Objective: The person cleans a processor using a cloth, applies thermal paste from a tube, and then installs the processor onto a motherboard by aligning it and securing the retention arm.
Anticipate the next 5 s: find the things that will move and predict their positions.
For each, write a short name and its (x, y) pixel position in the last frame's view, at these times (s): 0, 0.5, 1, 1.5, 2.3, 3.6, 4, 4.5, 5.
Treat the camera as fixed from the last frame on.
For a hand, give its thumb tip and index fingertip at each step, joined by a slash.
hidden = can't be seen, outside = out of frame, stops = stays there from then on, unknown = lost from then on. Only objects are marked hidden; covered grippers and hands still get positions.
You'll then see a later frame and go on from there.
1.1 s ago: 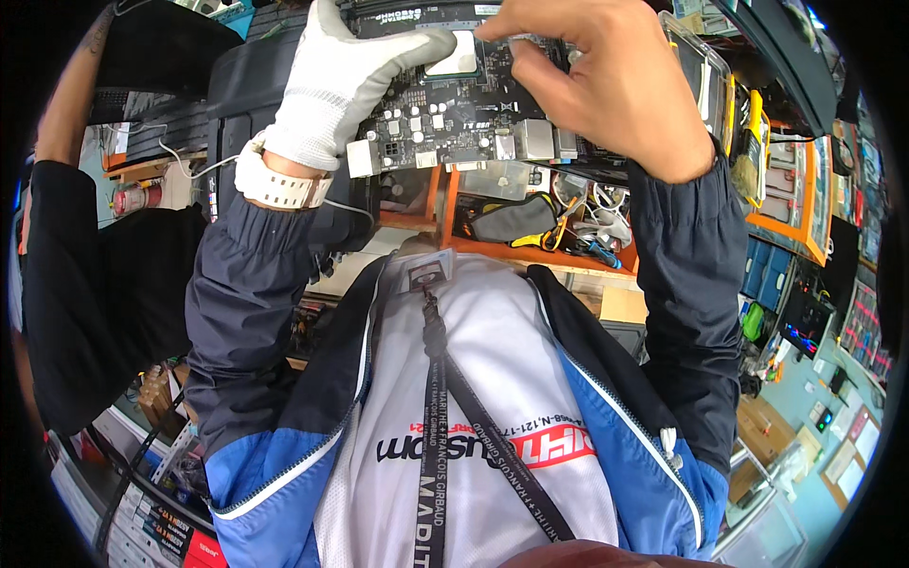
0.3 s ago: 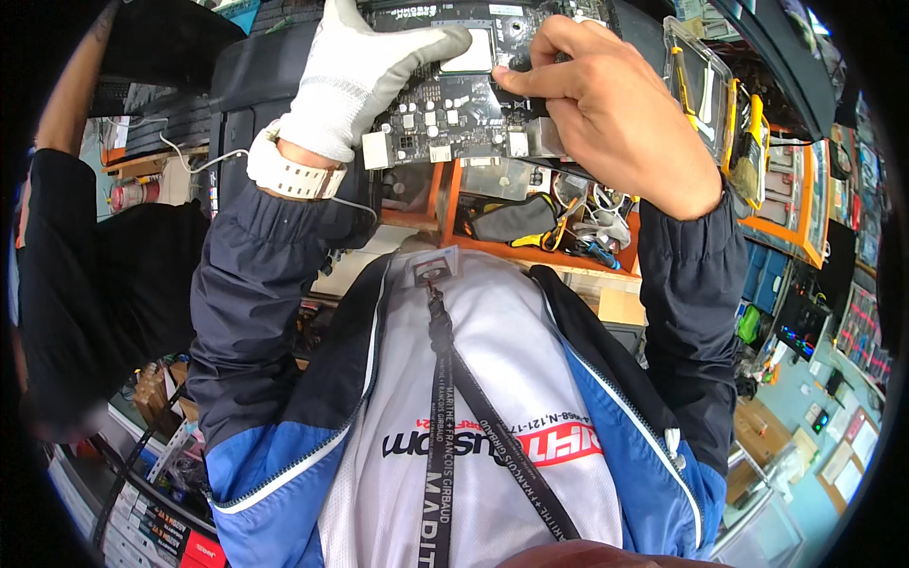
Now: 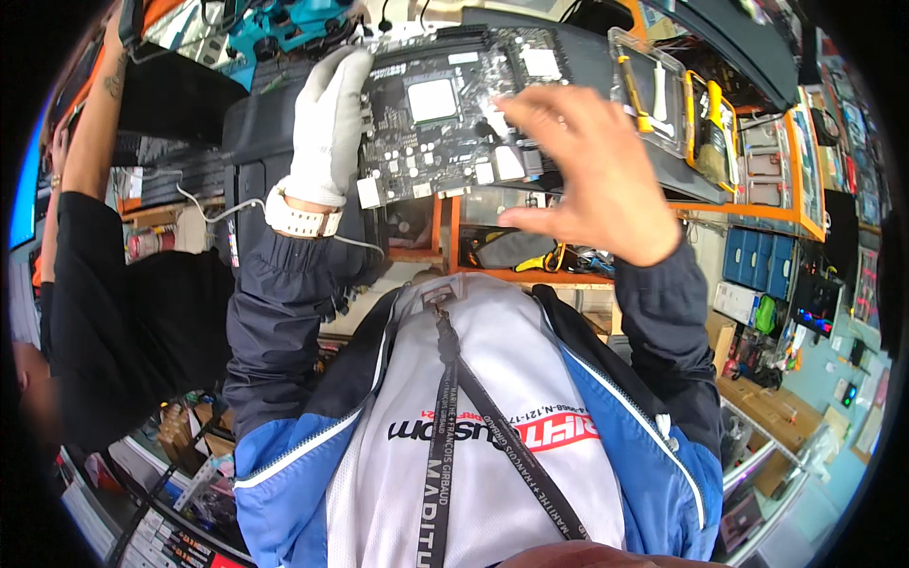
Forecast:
black motherboard: (457, 114) (472, 67) (473, 73) (480, 77) (482, 73) (488, 81) (536, 95) (499, 105) (499, 105)
left hand: (367, 57)/(362, 48) (357, 31)/(364, 26) (368, 25)/(393, 21) (361, 47)/(407, 35) (378, 33)/(431, 27) (288, 114)/(334, 87) (334, 110)/(380, 77) (285, 155)/(321, 134) (242, 453)/(245, 459)
right hand: (523, 195)/(510, 110) (539, 146)/(532, 101) (537, 157)/(536, 101) (555, 368)/(557, 366) (543, 336)/(542, 330) (531, 245)/(525, 226) (485, 244)/(474, 218) (452, 249)/(441, 206) (486, 155)/(430, 153)

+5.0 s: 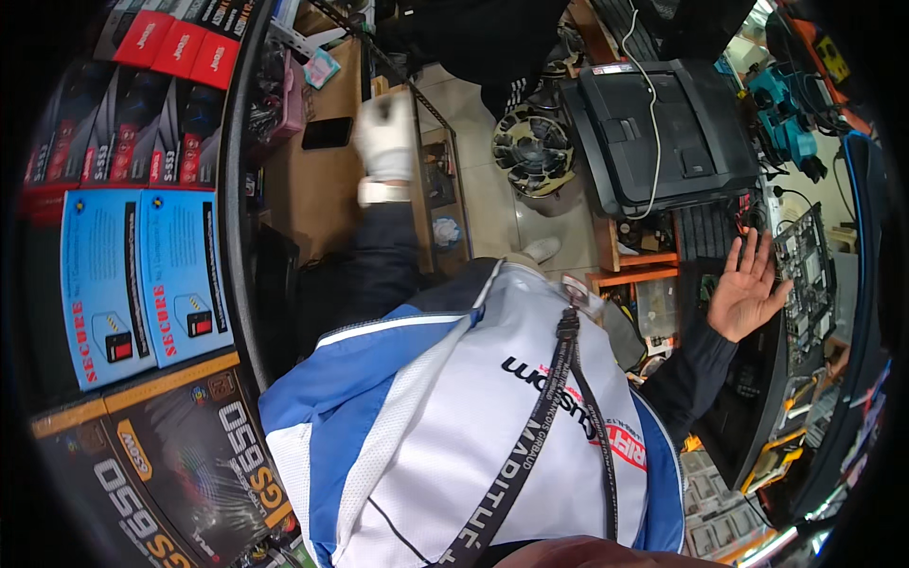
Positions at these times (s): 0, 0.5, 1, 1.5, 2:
black smartphone: (327, 133) (359, 129) (382, 126) (816, 325) (760, 442)
left hand: (406, 98)/(390, 104) (371, 144)/(347, 152) (377, 108)/(370, 115) (716, 280)/(747, 161) (772, 175)/(767, 197)
right hand: (793, 282)/(776, 243) (743, 273)/(749, 249) (641, 223)/(682, 200) (698, 303)/(747, 262) (708, 430)/(752, 433)

